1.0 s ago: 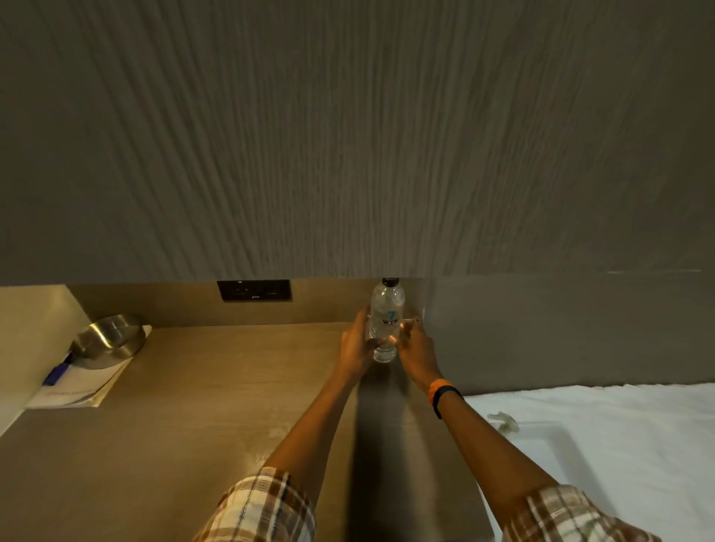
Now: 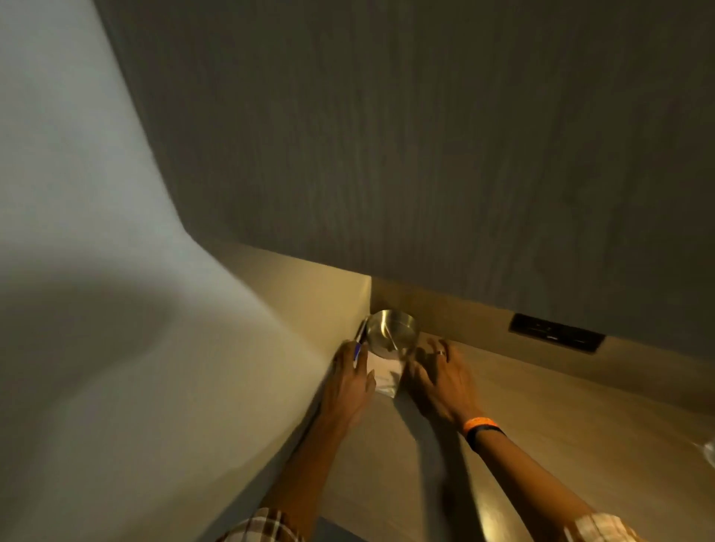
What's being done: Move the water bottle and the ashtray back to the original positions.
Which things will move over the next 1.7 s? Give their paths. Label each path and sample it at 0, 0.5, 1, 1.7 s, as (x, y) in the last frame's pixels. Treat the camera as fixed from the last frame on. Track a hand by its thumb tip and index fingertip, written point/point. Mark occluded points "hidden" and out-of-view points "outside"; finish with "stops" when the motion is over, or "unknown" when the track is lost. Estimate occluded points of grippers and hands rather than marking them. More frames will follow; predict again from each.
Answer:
round steel ashtray: (392, 333) (408, 348) (554, 413) (557, 408)
white pen with blue cap: (360, 340) (373, 338) (488, 384) (483, 379)
left hand: (372, 372)/(364, 344) (377, 355)/(378, 352) (489, 407)/(493, 412) (485, 404)/(484, 394)
right hand: (413, 362)/(426, 349) (437, 358)/(428, 365) (594, 434)/(585, 431) (593, 430)/(588, 429)

